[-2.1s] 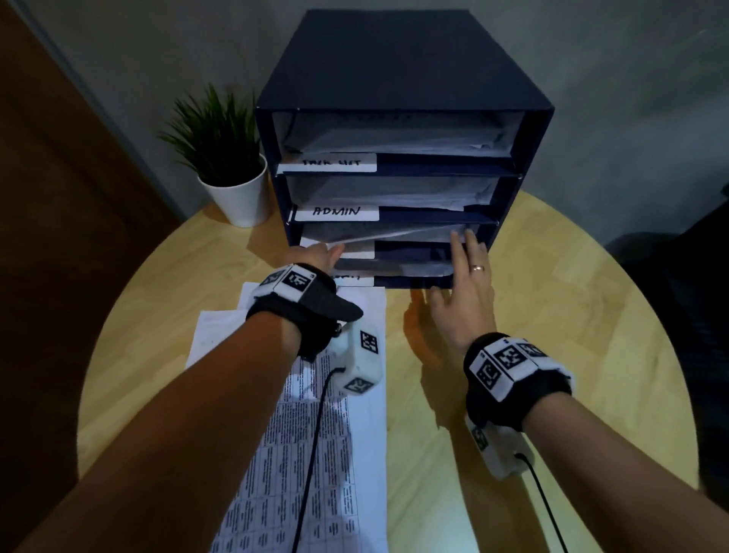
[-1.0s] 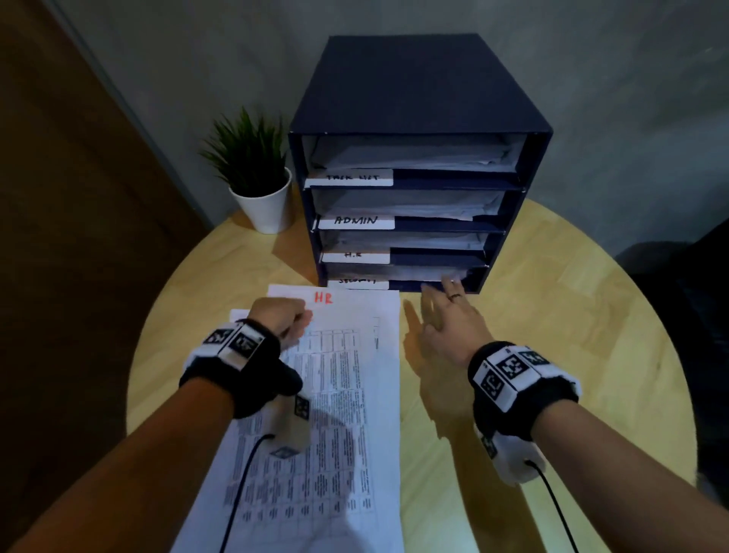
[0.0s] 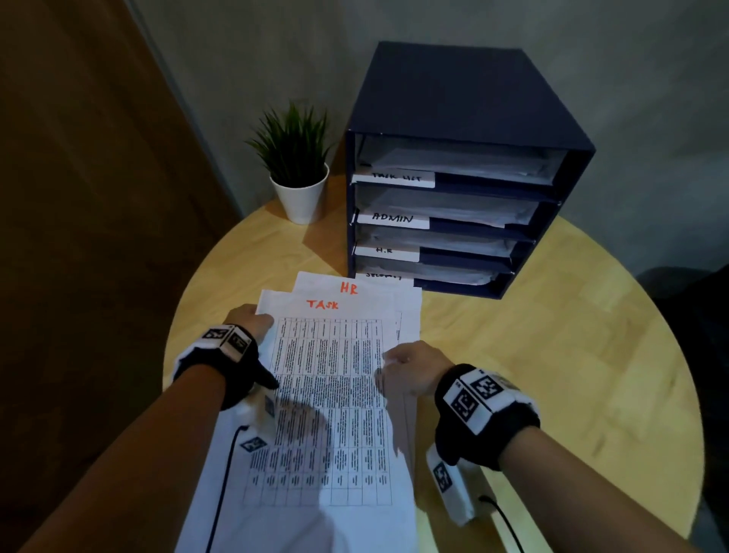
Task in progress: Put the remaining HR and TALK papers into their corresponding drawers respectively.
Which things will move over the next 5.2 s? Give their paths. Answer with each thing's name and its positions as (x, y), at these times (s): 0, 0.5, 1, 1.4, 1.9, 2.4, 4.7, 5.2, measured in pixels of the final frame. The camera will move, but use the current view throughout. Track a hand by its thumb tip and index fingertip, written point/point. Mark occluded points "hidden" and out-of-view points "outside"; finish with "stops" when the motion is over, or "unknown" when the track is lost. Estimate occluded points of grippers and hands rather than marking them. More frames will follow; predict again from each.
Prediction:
paper stack marked TASK/TALK in red: (323, 405) (319, 398) (335, 358) (399, 382) (407, 424) (408, 388) hidden (459, 160)
left hand: (265, 319)/(255, 311) (282, 273)/(286, 274) (242, 239)/(256, 230) (338, 366)/(307, 362) (346, 425)/(336, 399) (336, 405)/(333, 387) unknown
right hand: (386, 361)/(385, 352) (383, 362)/(392, 347) (406, 345)/(401, 346) (480, 362)/(478, 365) (488, 426)/(485, 416) (488, 393)/(475, 380) (497, 237)/(511, 191) (498, 254)/(507, 212)

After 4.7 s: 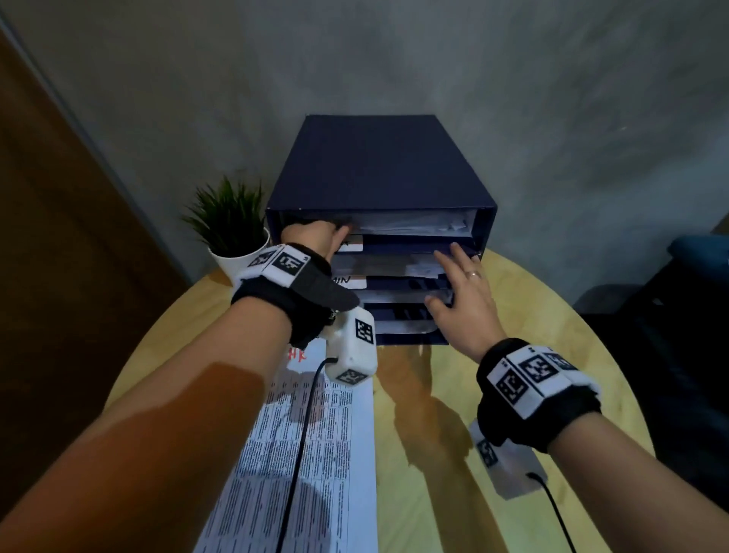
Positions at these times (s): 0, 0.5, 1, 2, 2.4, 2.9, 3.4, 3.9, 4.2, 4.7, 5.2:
paper stack marked HR in red: (313, 445) (313, 445) (291, 477) (300, 532) outside (300, 520) outside (357, 508) (375, 431) (415, 406) (396, 407)
right hand: (428, 292)/(435, 246) (430, 309)/(433, 267) (363, 420)/(361, 434) (391, 444)/(386, 430) (376, 459)/(376, 431) (413, 399)/(407, 372) outside (425, 503)/(426, 495) (440, 421)/(442, 414) (491, 397)/(488, 407) (489, 382)/(477, 385)

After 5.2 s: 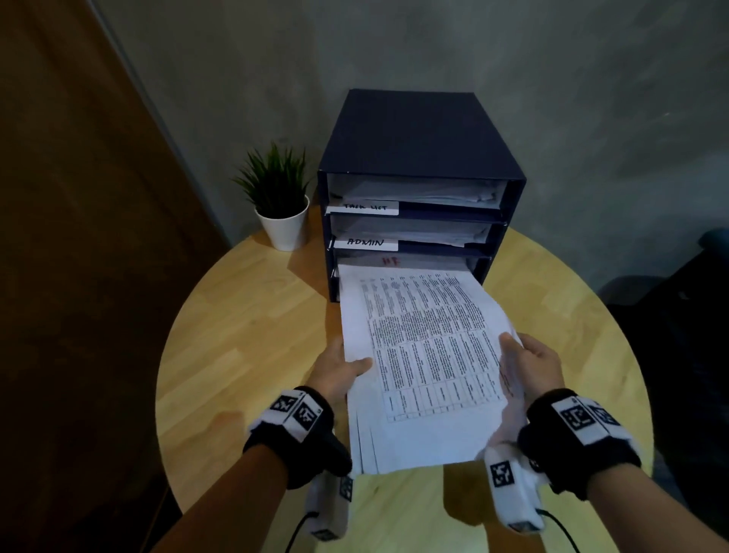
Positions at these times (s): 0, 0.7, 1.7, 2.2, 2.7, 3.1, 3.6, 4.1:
paper stack marked HR in red: (421, 342) (410, 329) (433, 371) (455, 380) (470, 382) (463, 382) (437, 322) (406, 295)
left hand: (369, 360)/(362, 335) (349, 332)/(339, 314) (350, 281)/(352, 265) (426, 263)/(413, 283) (455, 273)/(456, 273) (436, 282)/(445, 262) (378, 314)/(364, 300) (352, 334)/(356, 320)
right hand: (503, 338)/(492, 342) (473, 351)/(469, 326) (496, 403)/(480, 367) (512, 401)/(494, 375) (542, 426)/(511, 389) (533, 402)/(500, 371) (489, 328)/(486, 319) (463, 304)/(462, 294)

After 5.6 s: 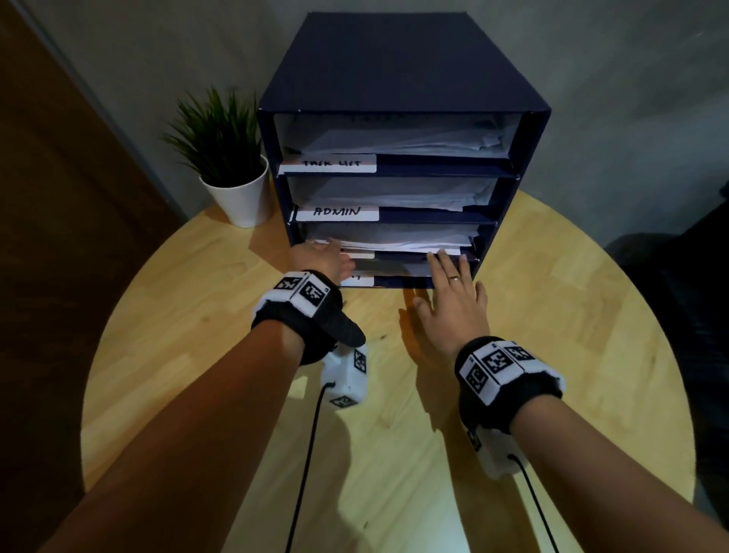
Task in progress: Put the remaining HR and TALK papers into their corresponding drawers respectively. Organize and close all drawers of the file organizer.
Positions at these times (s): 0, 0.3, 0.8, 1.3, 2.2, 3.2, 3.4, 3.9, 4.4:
left hand: (332, 238)/(338, 249) (362, 285)/(362, 252) (352, 282)/(352, 235) (351, 284)/(351, 238) (335, 346)/(336, 296) unknown
right hand: (418, 292)/(431, 249) (420, 294)/(430, 248) (419, 293)/(428, 242) (418, 286)/(430, 238) (449, 324)/(448, 277) unknown

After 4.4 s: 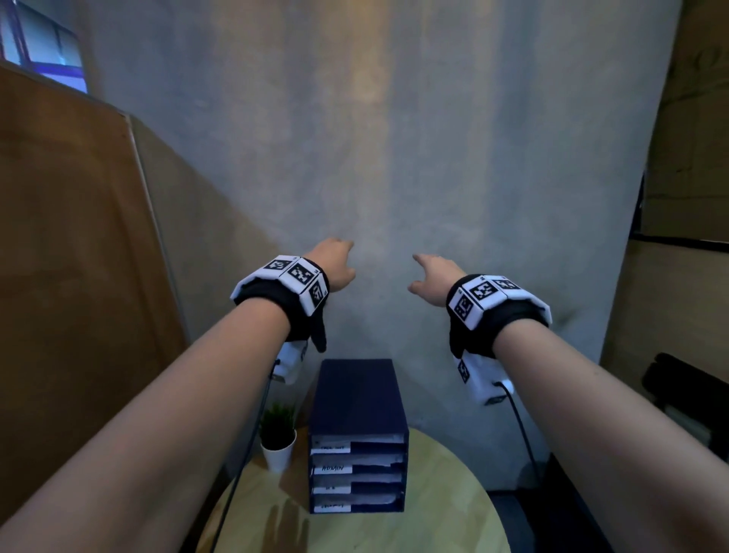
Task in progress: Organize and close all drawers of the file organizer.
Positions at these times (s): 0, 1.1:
left hand: (347, 266)/(345, 239) (372, 236)/(348, 213)
right hand: (412, 280)/(418, 253) (429, 237)/(429, 215)

